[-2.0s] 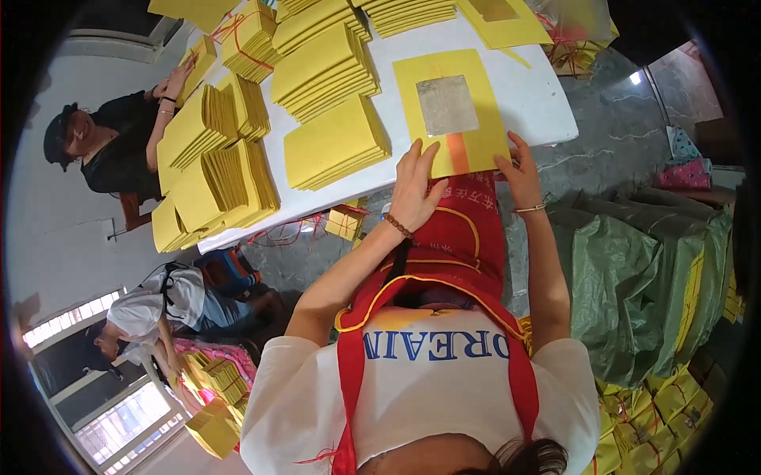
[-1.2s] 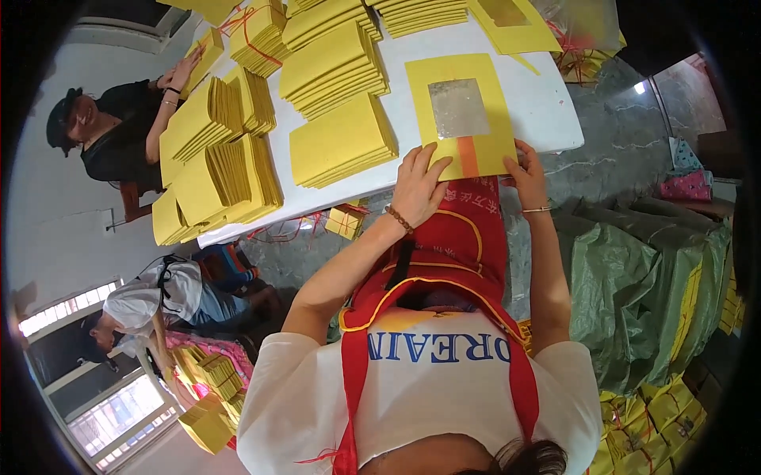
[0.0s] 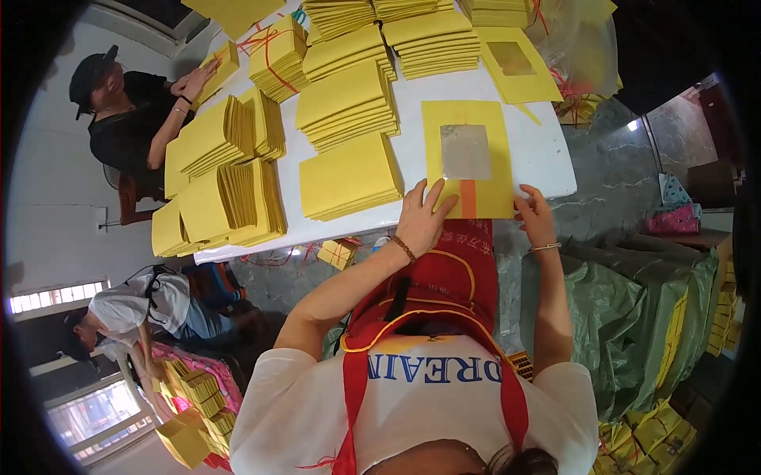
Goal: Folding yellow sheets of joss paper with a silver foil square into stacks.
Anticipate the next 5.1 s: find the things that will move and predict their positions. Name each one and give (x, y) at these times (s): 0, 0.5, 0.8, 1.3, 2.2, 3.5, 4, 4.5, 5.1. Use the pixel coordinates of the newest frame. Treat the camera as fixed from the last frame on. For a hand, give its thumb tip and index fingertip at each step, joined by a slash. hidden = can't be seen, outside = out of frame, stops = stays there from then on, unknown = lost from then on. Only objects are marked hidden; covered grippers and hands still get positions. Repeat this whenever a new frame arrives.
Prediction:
right hand: (515, 197)/(518, 186) (525, 165)/(525, 159) (524, 167)/(524, 161) (522, 167)/(522, 160) (519, 168)/(519, 161) (519, 162)/(521, 159) (513, 162)/(515, 159) (509, 159)/(513, 152) (507, 159)/(512, 151)

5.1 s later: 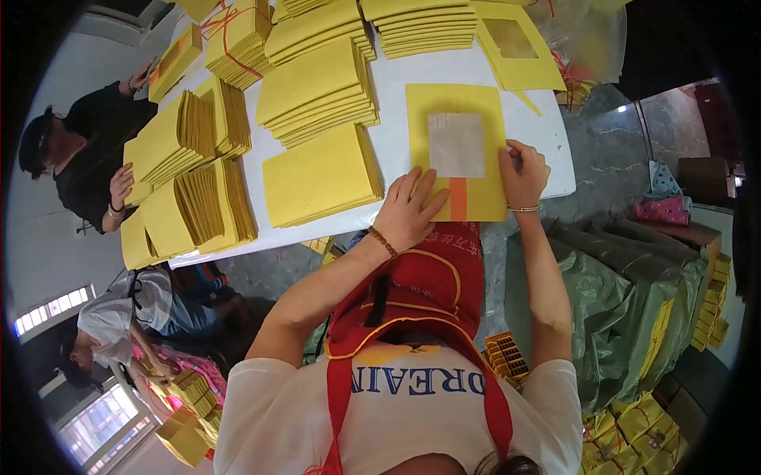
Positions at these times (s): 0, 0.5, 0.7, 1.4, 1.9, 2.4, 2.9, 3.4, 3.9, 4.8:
stack of folded yellow joss paper: (321, 176) (321, 176) (321, 176) (319, 171) (314, 175) (303, 179) stops
left hand: (428, 225)/(448, 191) (435, 228)/(451, 192) (433, 216)/(432, 191) (396, 189)/(392, 181) (396, 188)/(390, 179) (387, 187)/(380, 178) (428, 205)/(417, 189) (441, 225)/(453, 200) (441, 219)/(448, 206) (430, 183)/(428, 180)

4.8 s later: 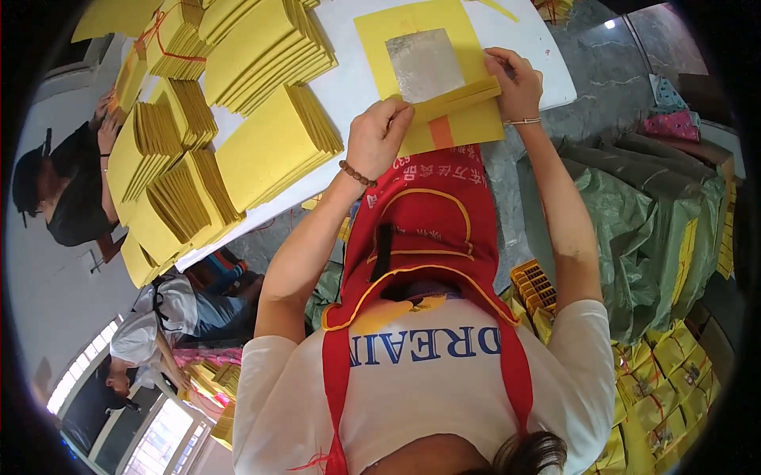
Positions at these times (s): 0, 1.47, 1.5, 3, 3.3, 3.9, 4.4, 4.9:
left hand: (406, 112)/(404, 111) (406, 107)/(406, 104) (405, 107)/(406, 104) (407, 121)/(411, 100) (415, 142)/(440, 132) (420, 133)/(421, 123) (401, 113)/(397, 107) (398, 110)/(398, 107)
right hand: (487, 60)/(488, 53) (498, 67)/(483, 70) (498, 68)/(484, 70) (493, 70)/(483, 62) (498, 71)/(484, 63) (497, 68)/(476, 68) (495, 69)/(484, 59) (492, 71)/(487, 59)

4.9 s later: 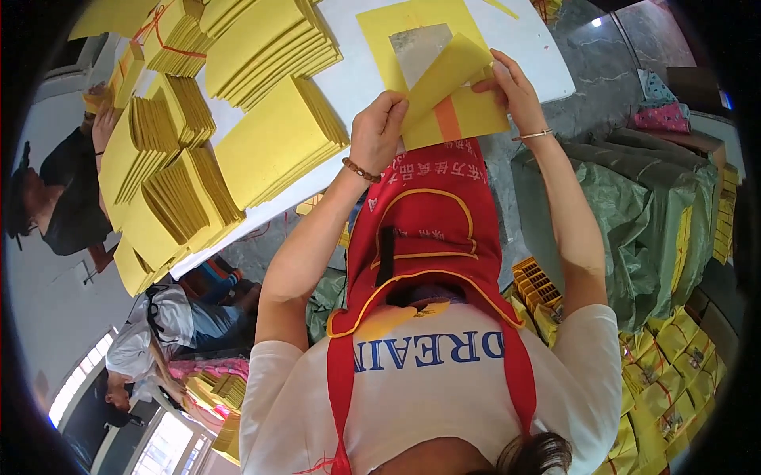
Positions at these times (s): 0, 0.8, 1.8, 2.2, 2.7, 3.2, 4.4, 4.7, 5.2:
yellow joss paper sheets with silver foil square: (427, 63) (431, 65) (431, 68) (431, 68) (433, 69) (445, 69) (449, 77) (452, 95) (446, 86)
left hand: (404, 104)/(403, 101) (420, 125)/(419, 117) (415, 122)/(416, 117) (415, 121)/(417, 118) (407, 117)/(411, 112) (395, 95)/(413, 59) (414, 116)/(411, 108) (414, 134)/(425, 123) (413, 130)/(420, 115)
right hand: (495, 65)/(487, 55) (512, 62)/(494, 51) (503, 64)/(484, 56) (506, 64)/(483, 58) (489, 82)/(484, 54) (507, 71)/(494, 51) (493, 95)/(485, 84) (507, 110)/(500, 99) (503, 111)/(495, 99)

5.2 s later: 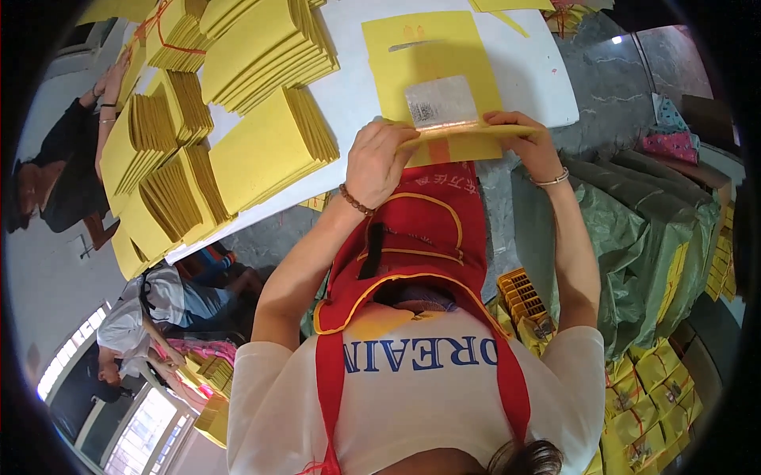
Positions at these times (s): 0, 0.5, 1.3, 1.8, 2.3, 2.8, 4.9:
yellow joss paper sheets with silver foil square: (442, 104) (441, 83) (438, 86) (438, 85) (440, 82) (437, 83) (256, 141)
left hand: (404, 148)/(411, 133) (401, 98)/(395, 99) (400, 94)/(390, 95) (415, 127)/(417, 96) (456, 138)/(452, 93) (455, 143)/(448, 91) (254, 171)/(253, 139)
right hand: (499, 134)/(492, 120) (489, 102)/(503, 70) (482, 97)/(486, 75) (482, 95)/(485, 72) (480, 96)/(484, 73) (461, 147)/(464, 110) (508, 99)/(507, 83)

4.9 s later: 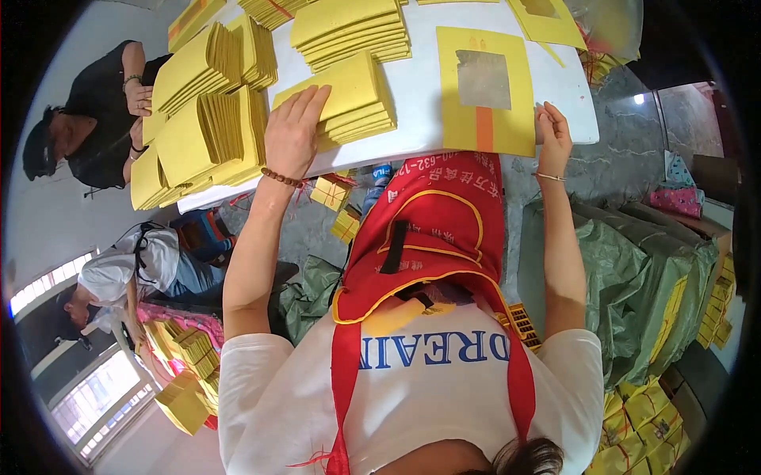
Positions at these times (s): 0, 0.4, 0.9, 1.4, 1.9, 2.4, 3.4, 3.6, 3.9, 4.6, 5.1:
left hand: (314, 121)/(327, 89) (317, 133)/(333, 98) (341, 142)/(339, 104) (336, 138)/(338, 96) (351, 131)/(353, 85) (459, 154)/(475, 133) (464, 126)/(459, 123) (461, 122)/(455, 122) (459, 117)/(455, 119) (454, 117)/(452, 121) (462, 135)/(460, 127)
right hand: (544, 114)/(544, 103) (542, 116)/(543, 104) (539, 116)/(539, 104) (536, 117)/(538, 105) (535, 117)/(537, 105) (529, 118)/(529, 105) (523, 123)/(517, 109) (517, 131)/(519, 107) (515, 139)/(521, 103) stops

